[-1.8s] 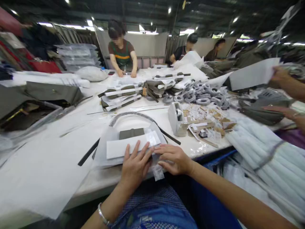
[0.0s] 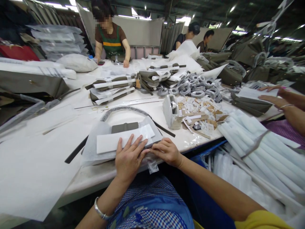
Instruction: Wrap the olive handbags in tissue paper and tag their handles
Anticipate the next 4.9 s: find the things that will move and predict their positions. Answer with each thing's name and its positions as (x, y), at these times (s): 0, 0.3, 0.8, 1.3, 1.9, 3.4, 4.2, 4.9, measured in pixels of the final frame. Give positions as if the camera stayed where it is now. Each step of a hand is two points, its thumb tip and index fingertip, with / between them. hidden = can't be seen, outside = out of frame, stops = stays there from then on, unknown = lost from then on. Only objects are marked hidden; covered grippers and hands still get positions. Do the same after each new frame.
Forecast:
translucent tissue strip: (152, 162) (151, 161) (152, 163) (152, 163) (147, 138) (148, 139) (148, 138) (145, 136)
piece of clear tape: hidden hidden hidden hidden hidden hidden (184, 128) (144, 133)
left hand: (148, 150)/(148, 140) (145, 148)/(148, 140) stops
right hand: (154, 153)/(148, 151) (157, 156)/(150, 154) (155, 164)/(148, 164) (158, 161)/(148, 165) (146, 139)/(148, 136) unknown

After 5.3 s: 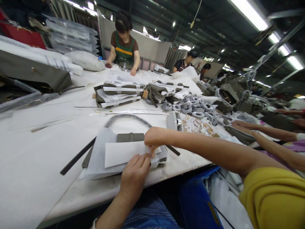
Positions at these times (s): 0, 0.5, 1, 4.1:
translucent tissue strip: (153, 156) (154, 155) (152, 150) hidden
piece of clear tape: (152, 154) (150, 147) (149, 146) hidden
right hand: (151, 153)/(153, 148) (146, 140)/(149, 135) (150, 156)/(142, 133) unknown

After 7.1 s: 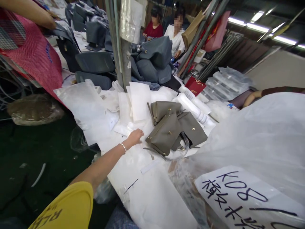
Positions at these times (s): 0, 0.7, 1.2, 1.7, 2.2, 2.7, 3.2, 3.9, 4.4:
bundle of white tissue strips: (125, 127) (85, 126) (96, 171) (107, 157) (106, 174) outside outside outside outside
left hand: (144, 139)/(143, 135) (74, 120)/(75, 117) (91, 169)/(90, 160) (106, 157)/(103, 151) (112, 178)/(105, 168) outside outside outside outside

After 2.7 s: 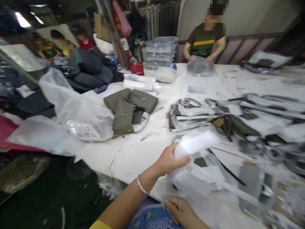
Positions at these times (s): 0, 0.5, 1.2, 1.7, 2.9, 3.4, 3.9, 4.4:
bundle of white tissue strips: (194, 156) (226, 170) (222, 172) (227, 171) (205, 168) (208, 170) (230, 164) (230, 164)
left hand: (187, 157)/(184, 147) (273, 181)/(255, 167) (278, 170)/(250, 156) outside/(267, 153) (264, 181)/(249, 168) (260, 189)/(262, 184) (163, 140)/(162, 138) (143, 135)/(144, 136)
right hand: (163, 198)/(162, 210) outside (295, 210)/(274, 193) outside/(281, 192) (250, 228)/(243, 202) (248, 226)/(242, 208) unknown

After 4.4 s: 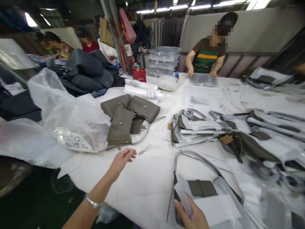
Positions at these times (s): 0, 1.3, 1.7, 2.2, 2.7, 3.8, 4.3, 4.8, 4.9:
olive handbag wrapped in tissue: (207, 202) (205, 201) (203, 199) (199, 194) (199, 196) (201, 193) (199, 191) (198, 195) (198, 195)
translucent tissue strip: hidden hidden (237, 227) (232, 221) (232, 223) (232, 222) (233, 213) (234, 222) (235, 222)
long translucent tissue strip: (183, 194) outside outside (207, 223) (208, 224) outside outside outside outside
left hand: (135, 150)/(136, 151) (192, 221)/(205, 215) (180, 207)/(195, 205) (180, 207)/(193, 206) (188, 212)/(195, 207) (186, 213)/(196, 208) (181, 200)/(192, 199) (178, 207)/(189, 207) (179, 207)/(188, 206)
right hand: (177, 200)/(176, 194) outside/(224, 222) outside outside/(209, 220) outside/(209, 214) outside (193, 210)/(192, 211) (195, 194)/(194, 187) (194, 203)/(193, 194)

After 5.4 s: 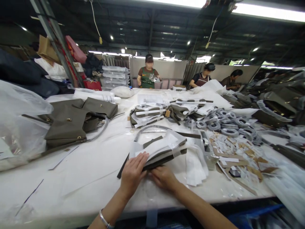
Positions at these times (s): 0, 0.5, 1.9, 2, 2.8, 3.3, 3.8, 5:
olive handbag wrapped in tissue: (156, 150) (155, 158) (163, 160) stops
translucent tissue strip: (175, 149) (178, 166) (183, 159) stops
long translucent tissue strip: (152, 194) (152, 142) (149, 160) (149, 161) (153, 173) stops
left hand: (143, 165)/(149, 154) (146, 174)/(154, 167) (153, 178)/(159, 169) (153, 178)/(157, 170) stops
right hand: (150, 174)/(145, 170) (146, 137)/(149, 137) (154, 164)/(149, 165) (156, 167)/(150, 167) (157, 162)/(154, 162) (147, 158)/(147, 160) (163, 183)/(157, 178) (164, 211)/(160, 202)

